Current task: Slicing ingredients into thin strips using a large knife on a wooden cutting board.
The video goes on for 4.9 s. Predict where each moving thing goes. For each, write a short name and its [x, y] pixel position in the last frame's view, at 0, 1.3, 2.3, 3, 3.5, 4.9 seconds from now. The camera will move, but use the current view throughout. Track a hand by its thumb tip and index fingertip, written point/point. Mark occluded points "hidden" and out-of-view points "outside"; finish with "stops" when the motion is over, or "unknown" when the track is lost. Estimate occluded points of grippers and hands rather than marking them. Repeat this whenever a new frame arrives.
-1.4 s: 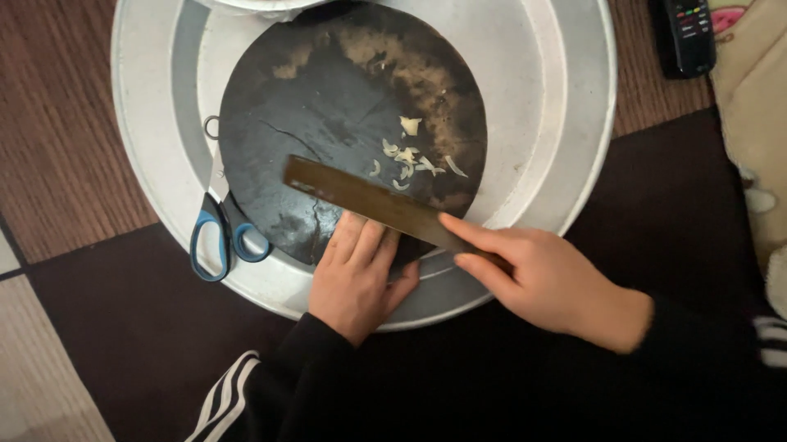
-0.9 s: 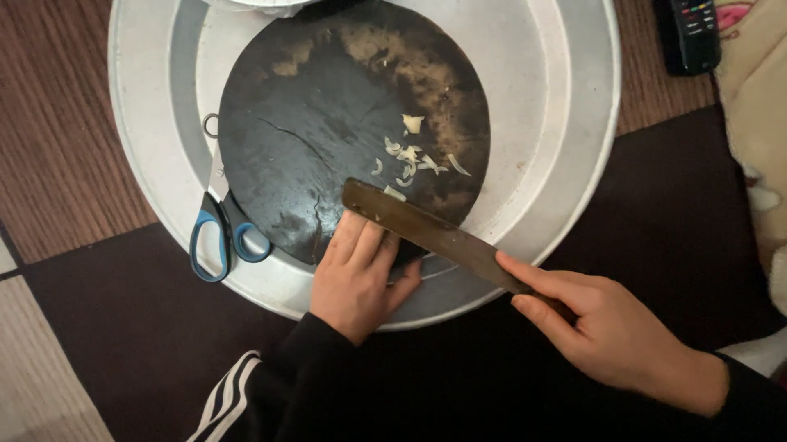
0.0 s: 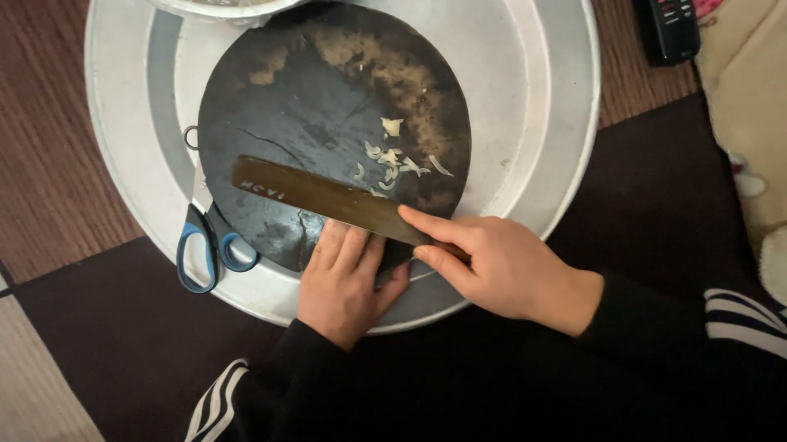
large cleaver knife: [348, 205] [336, 204] [423, 241] [350, 216] [436, 234] [413, 232]
right hand: [427, 255]/[406, 214] [418, 253]/[395, 211] [499, 304]/[476, 257] [434, 264]/[412, 221] [514, 298]/[489, 252] [494, 287]/[472, 243]

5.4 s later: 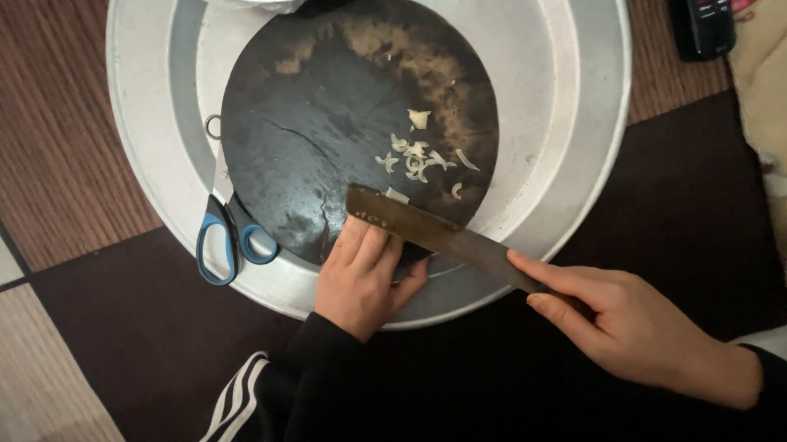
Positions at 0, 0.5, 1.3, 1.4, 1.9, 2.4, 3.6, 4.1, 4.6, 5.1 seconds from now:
large cleaver knife: [456, 242] [372, 208] [453, 230] [445, 239] [445, 239] [365, 208] [420, 227] [443, 242] [368, 211] [378, 215]
right hand: [540, 309]/[514, 261] [456, 260]/[432, 217] [537, 304]/[513, 254] [530, 308]/[505, 258] [526, 303]/[502, 258] [450, 260]/[424, 215] [500, 285]/[476, 239] [525, 304]/[498, 260] [454, 263]/[428, 221] [458, 267]/[435, 223]

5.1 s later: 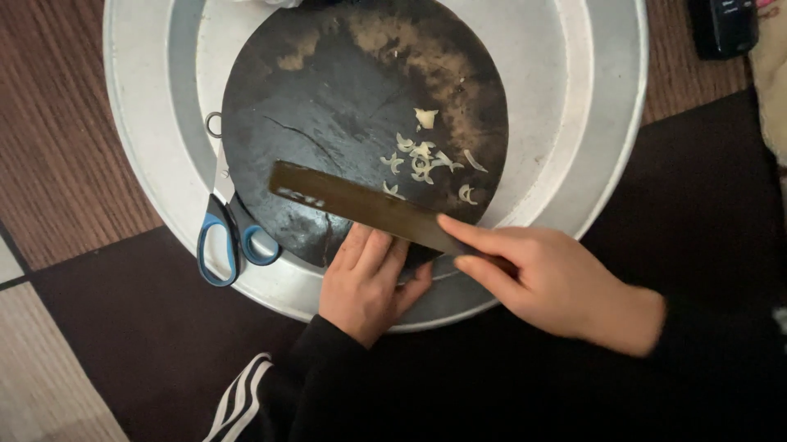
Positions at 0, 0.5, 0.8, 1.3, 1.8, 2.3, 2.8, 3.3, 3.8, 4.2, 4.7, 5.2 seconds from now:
large cleaver knife: [386, 214] [450, 236] [469, 249] [378, 217] [433, 242] [417, 232] [467, 257] [420, 236] [451, 247] [376, 222] [451, 231] [474, 262]
right hand: [468, 268]/[445, 222] [534, 305]/[511, 256] [554, 314]/[525, 265] [465, 271]/[440, 229] [517, 305]/[493, 254] [503, 292]/[475, 245] [551, 326]/[521, 275] [507, 296]/[477, 247] [537, 308]/[506, 259] [464, 274]/[438, 230] [539, 302]/[511, 252] [558, 332]/[530, 280]

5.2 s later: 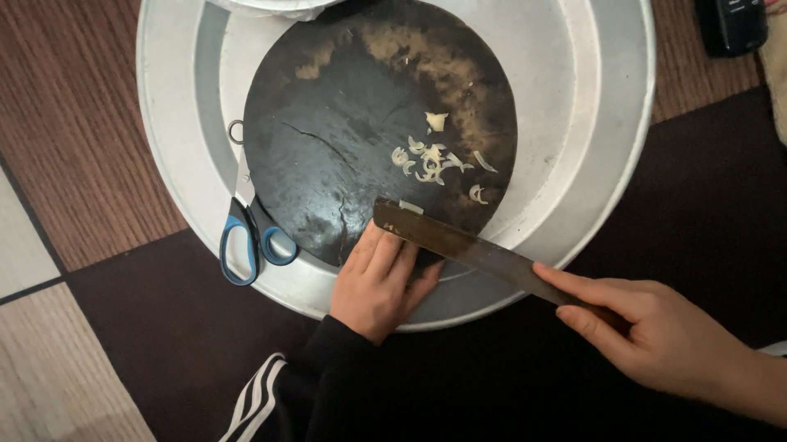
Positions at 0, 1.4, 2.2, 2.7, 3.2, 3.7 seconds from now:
large cleaver knife: [484, 257] [402, 223] [520, 194] [499, 212] [485, 221] [571, 229]
pale food piece: [411, 207] hidden hidden hidden [378, 230] [378, 230]
left hand: [434, 261]/[419, 223] [435, 264]/[417, 227] [377, 219]/[387, 181] [402, 232]/[404, 199] [324, 178]/[310, 128] [365, 198]/[352, 194]
right hand: [568, 323]/[540, 274] [486, 273]/[459, 231] [567, 276]/[550, 217] [566, 276]/[540, 223] [568, 290]/[547, 239] [609, 296]/[588, 278]

